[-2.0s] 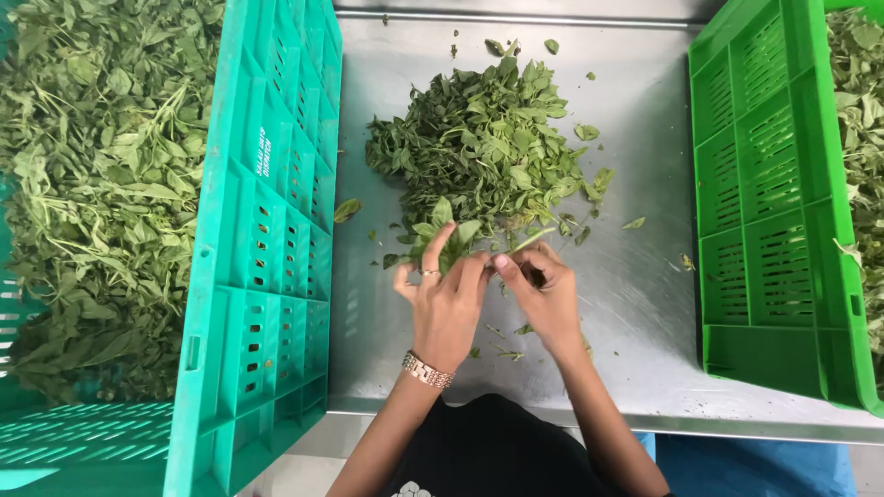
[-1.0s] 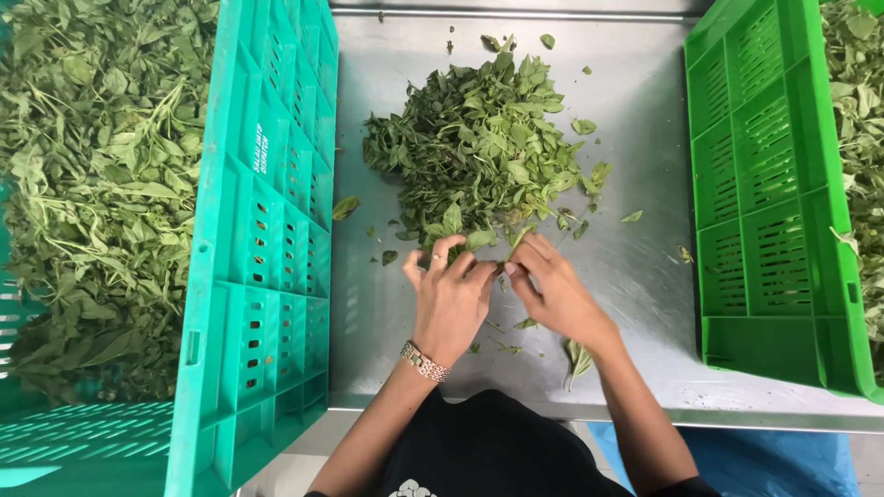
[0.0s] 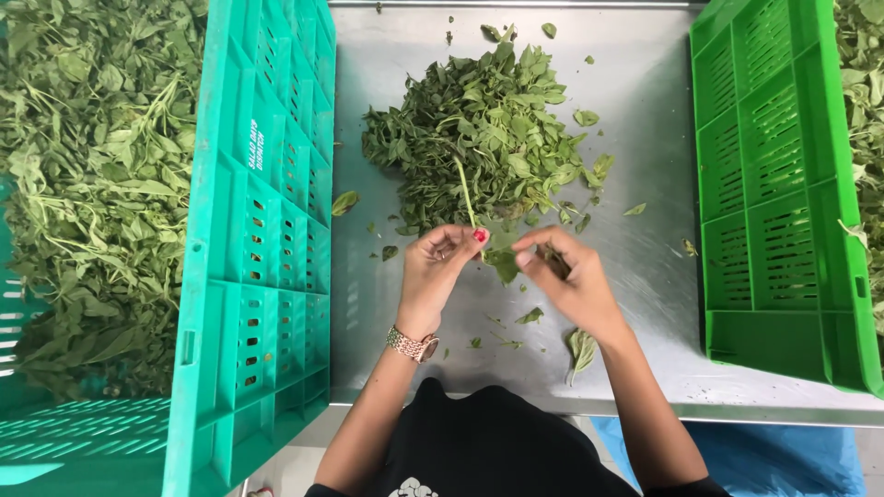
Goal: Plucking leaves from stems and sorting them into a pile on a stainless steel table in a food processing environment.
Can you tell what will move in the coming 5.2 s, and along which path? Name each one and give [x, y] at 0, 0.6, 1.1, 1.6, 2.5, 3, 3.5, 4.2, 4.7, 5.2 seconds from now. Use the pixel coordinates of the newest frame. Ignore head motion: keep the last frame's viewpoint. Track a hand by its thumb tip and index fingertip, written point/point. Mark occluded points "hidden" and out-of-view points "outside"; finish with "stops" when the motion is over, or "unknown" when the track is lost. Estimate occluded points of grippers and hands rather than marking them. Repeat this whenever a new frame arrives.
long-stemmed basil sprig: [478, 235] [494, 241] [498, 246] [500, 258] [482, 255] [497, 255] [497, 258] [500, 257] [459, 242] [462, 240]
handful of plucked basil leaves: [554, 262] [530, 271] [536, 268] [531, 267] [550, 283] [527, 269] [519, 276] [528, 276] [549, 273] [569, 246]
left hand: [478, 238]/[479, 237] [500, 248]/[493, 246] [499, 250]/[490, 252] [499, 261]/[488, 261] [475, 243]/[498, 235] [495, 265]/[502, 258] [484, 263]/[496, 250] [486, 263]/[490, 256] [448, 236]/[452, 235] [449, 233]/[454, 228]
right hand: [520, 262]/[518, 250] [509, 272]/[506, 252] [508, 269]/[511, 257] [511, 283]/[508, 283] [536, 263]/[529, 265] [494, 278]/[489, 267] [498, 280]/[492, 265] [506, 278]/[504, 269] [554, 237]/[551, 234] [547, 231]/[540, 221]

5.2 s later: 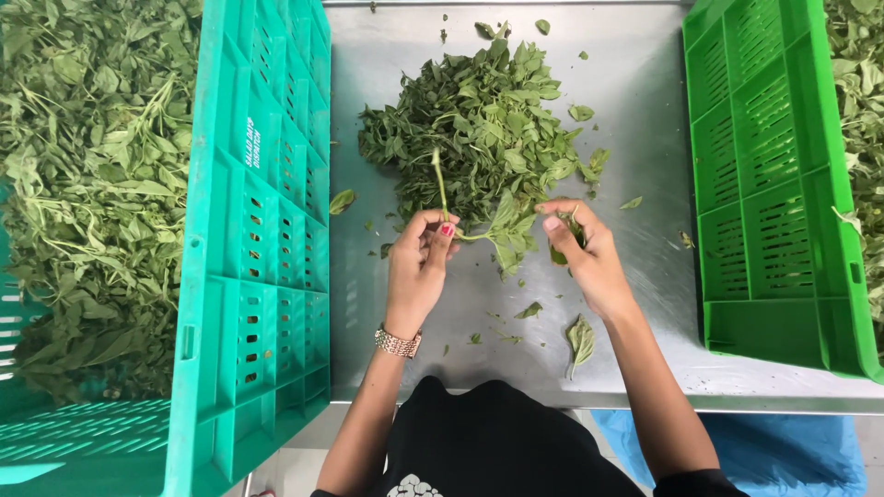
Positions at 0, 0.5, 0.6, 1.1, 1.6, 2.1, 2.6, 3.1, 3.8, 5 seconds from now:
long-stemmed basil sprig: [461, 235] [482, 247] [485, 246] [486, 247] [503, 257] [500, 259] [502, 261] [503, 267] [517, 272] [517, 270]
handful of plucked basil leaves: [568, 237] [581, 282] [581, 288] [589, 296] [575, 289] [547, 303] [557, 301] [593, 295] [604, 289] [607, 356]
left hand: [449, 228]/[454, 223] [471, 241]/[478, 237] [472, 238]/[480, 235] [472, 236]/[478, 233] [485, 259]/[492, 247] [504, 269]/[507, 253] [504, 274]/[505, 265] [513, 271]/[499, 262] [520, 281]/[516, 271] [500, 279]/[517, 240]
right hand: [547, 223]/[538, 214] [537, 268]/[549, 261] [533, 272]/[556, 274] [529, 278]/[552, 254] [534, 279]/[542, 248] [525, 289]/[527, 278] [528, 298]/[539, 283] [545, 282]/[543, 261] [556, 266]/[564, 258] [578, 340]/[581, 312]

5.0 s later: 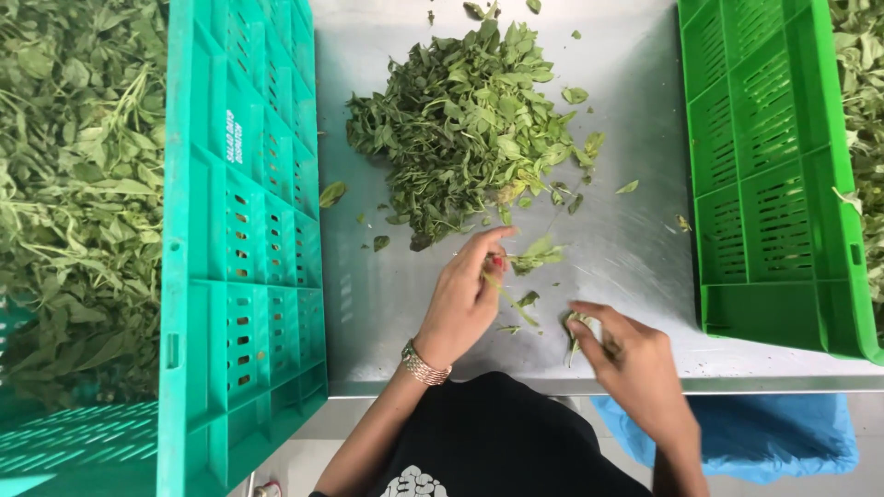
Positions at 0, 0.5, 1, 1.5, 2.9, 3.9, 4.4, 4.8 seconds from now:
long-stemmed basil sprig: [511, 261] [519, 283] [527, 261] [511, 273] [557, 224] hidden hidden hidden
handful of plucked basil leaves: [605, 345] [588, 321] [570, 293] [546, 333] hidden hidden hidden hidden
short basil sprig: hidden hidden hidden hidden hidden hidden [515, 207] [559, 274]
left hand: [494, 271]/[511, 230] [501, 287]/[514, 269] [530, 274]/[525, 277] [522, 274]/[525, 274] [555, 272]/[550, 286] [492, 211]/[501, 200] [496, 181]/[498, 176] [541, 230]/[546, 230]
right hand: [576, 329]/[578, 301] [526, 292]/[533, 282] [543, 270]/[546, 268] [560, 293]/[553, 299] [813, 195]/[866, 149] [718, 426]/[727, 414] [745, 370]/[739, 360] [639, 265]/[620, 254]

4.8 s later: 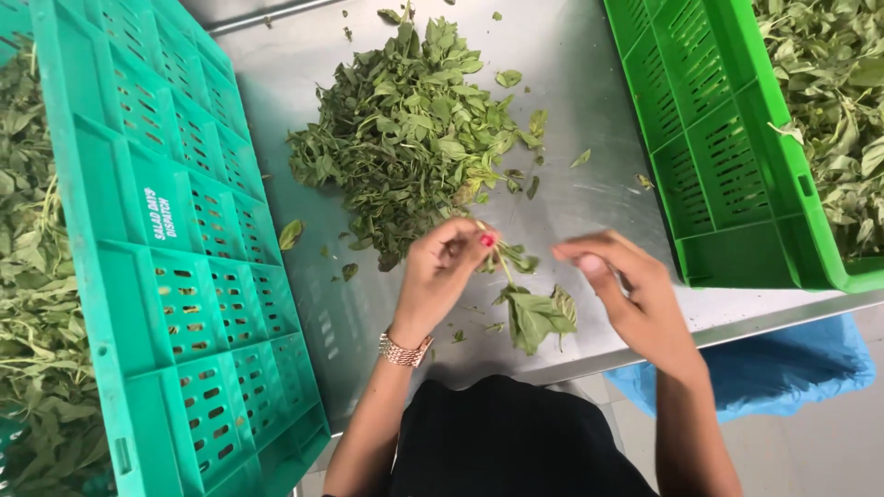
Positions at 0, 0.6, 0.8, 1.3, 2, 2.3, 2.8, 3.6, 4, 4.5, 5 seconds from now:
short basil sprig: [512, 280] [518, 295] [518, 299] [516, 281] [503, 286] [496, 289] [492, 268] [500, 271] [504, 281] [511, 290] [512, 278]
left hand: [485, 241]/[491, 238] [505, 257]/[512, 256] [503, 276]/[526, 248] [516, 279]/[497, 241] [500, 282]/[497, 279] [498, 271]/[496, 264] [470, 249]/[477, 241] [487, 245]/[489, 242] [499, 241]/[503, 234] [512, 258]/[516, 253] [486, 251]/[494, 250]
right hand: [581, 260]/[563, 251] [544, 270]/[536, 265] [550, 262]/[539, 258] [524, 273]/[510, 257] [533, 286]/[513, 268] [549, 273]/[526, 243] [880, 237]/[866, 242] [544, 303]/[537, 288] [523, 316]/[509, 306] [550, 254]/[542, 263] [554, 261]/[542, 256]

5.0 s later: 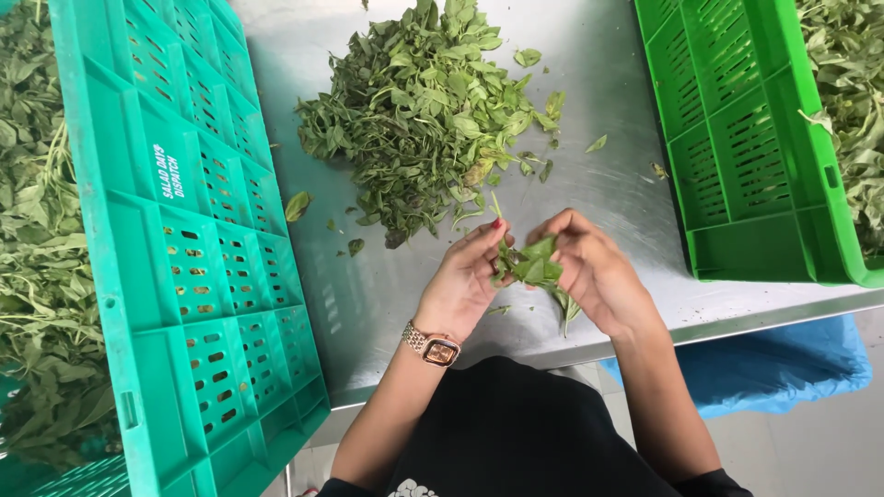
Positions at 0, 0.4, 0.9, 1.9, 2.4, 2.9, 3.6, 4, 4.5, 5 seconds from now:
short basil sprig: [519, 257] [509, 233] [503, 226] [438, 204] [527, 263] [519, 267] [518, 265] [460, 221] [487, 243] [647, 339]
left hand: [495, 229]/[502, 228] [474, 223]/[479, 225] [477, 227]/[485, 226] [415, 187]/[413, 184] [505, 232]/[502, 225] [504, 241]/[518, 236] [515, 244]/[524, 238] [457, 226]/[469, 222] [482, 245]/[493, 235] [536, 303]/[544, 289]
right hand: [564, 241]/[552, 235] [569, 244]/[578, 218] [513, 248]/[524, 228] [588, 351]/[590, 344] [635, 286]/[634, 274] [527, 273]/[499, 270] [512, 266]/[496, 260] [588, 266]/[574, 225] [830, 166]/[842, 142] [614, 337]/[615, 330]

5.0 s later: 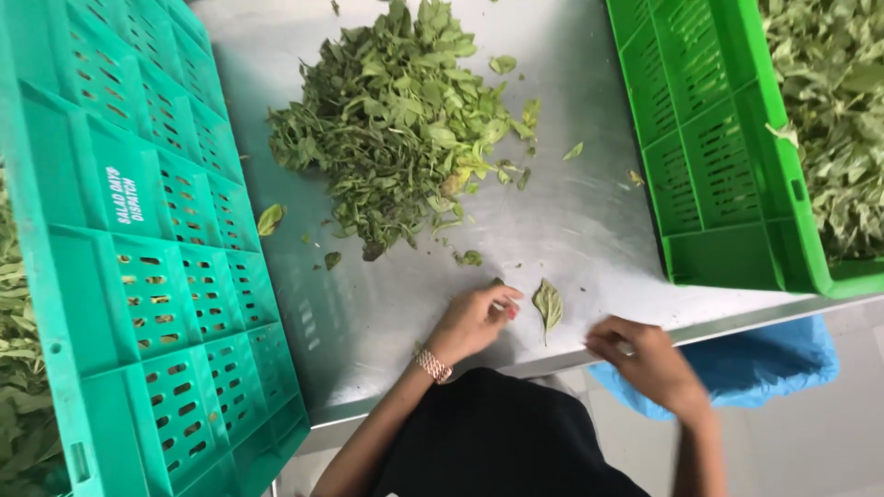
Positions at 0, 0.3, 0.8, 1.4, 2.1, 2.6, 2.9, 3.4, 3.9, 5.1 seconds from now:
large single basil leaf: [548, 305] [548, 305] [558, 301] [515, 283] [470, 228] hidden hidden hidden hidden hidden
leafy basil sprig: hidden hidden hidden hidden hidden hidden hidden hidden [491, 179] [489, 259]
left hand: [513, 312]/[521, 297] [531, 314]/[546, 299] [544, 303]/[549, 298] [496, 274]/[500, 274] [382, 222]/[387, 223] [414, 133]/[411, 128] [409, 100]/[416, 85] [440, 129]/[432, 98] [456, 153]/[477, 120] [474, 225]/[478, 219]
right hand: [590, 345]/[591, 338] [704, 394]/[712, 380] [607, 339]/[608, 323] [522, 280]/[524, 265] [498, 222]/[500, 216] outside outside [872, 166]/[861, 153] [867, 171]/[852, 158] [503, 263]/[506, 245]

